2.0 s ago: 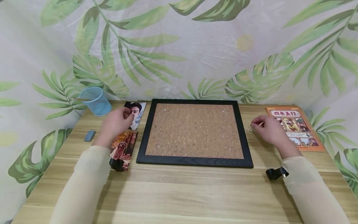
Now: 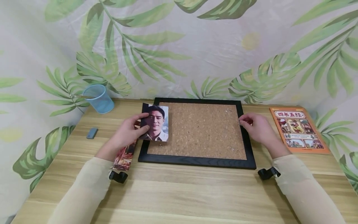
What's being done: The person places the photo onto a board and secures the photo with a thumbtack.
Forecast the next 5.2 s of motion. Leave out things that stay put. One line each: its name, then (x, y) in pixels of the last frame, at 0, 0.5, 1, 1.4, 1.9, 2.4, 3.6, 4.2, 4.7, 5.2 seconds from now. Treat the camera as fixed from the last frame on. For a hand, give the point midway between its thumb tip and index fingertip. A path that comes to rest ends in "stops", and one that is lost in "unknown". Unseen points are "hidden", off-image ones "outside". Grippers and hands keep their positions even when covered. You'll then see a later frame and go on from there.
portrait photo of a man: (154, 123) (172, 125) (178, 127) (179, 127) (179, 127) (178, 127) (181, 124) stops
photo of a dog in autumn leaves: (124, 156) (124, 156) (124, 156) (124, 156) (124, 156) (124, 156) (124, 156) (120, 145) (119, 141) (132, 136)
small thumbtack: (239, 120) (230, 121) (217, 121) (202, 117) (185, 113) (179, 112) stops
left hand: (143, 120) (160, 121) (166, 122) (167, 122) (168, 122) (168, 122) (137, 131) (115, 139) (110, 131) (120, 127)
right hand: (232, 120) (223, 121) (210, 122) (196, 118) (180, 113) (174, 113) (176, 112) (183, 117) (204, 123) (225, 127)

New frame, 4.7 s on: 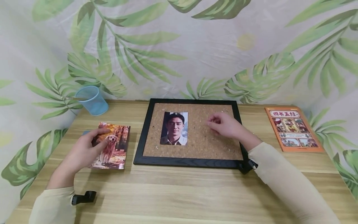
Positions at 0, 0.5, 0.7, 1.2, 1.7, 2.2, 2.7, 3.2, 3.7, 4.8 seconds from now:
photo of a dog in autumn leaves: (111, 146) (121, 141) (128, 139) (157, 134) (182, 130) (199, 127) (208, 126) (211, 127) stops
small thumbtack: (253, 134) (253, 134) (253, 134) (253, 134) (253, 134) (252, 134) (252, 134) (251, 131) (242, 124) (211, 114)
left hand: (105, 134) (114, 129) (120, 129) (146, 125) (172, 122) (189, 118) (197, 119) (199, 120) stops
right hand: (201, 124) (221, 128) (228, 129) (246, 132) (247, 133) (245, 133) (245, 133) (245, 130) (235, 123) (204, 114)

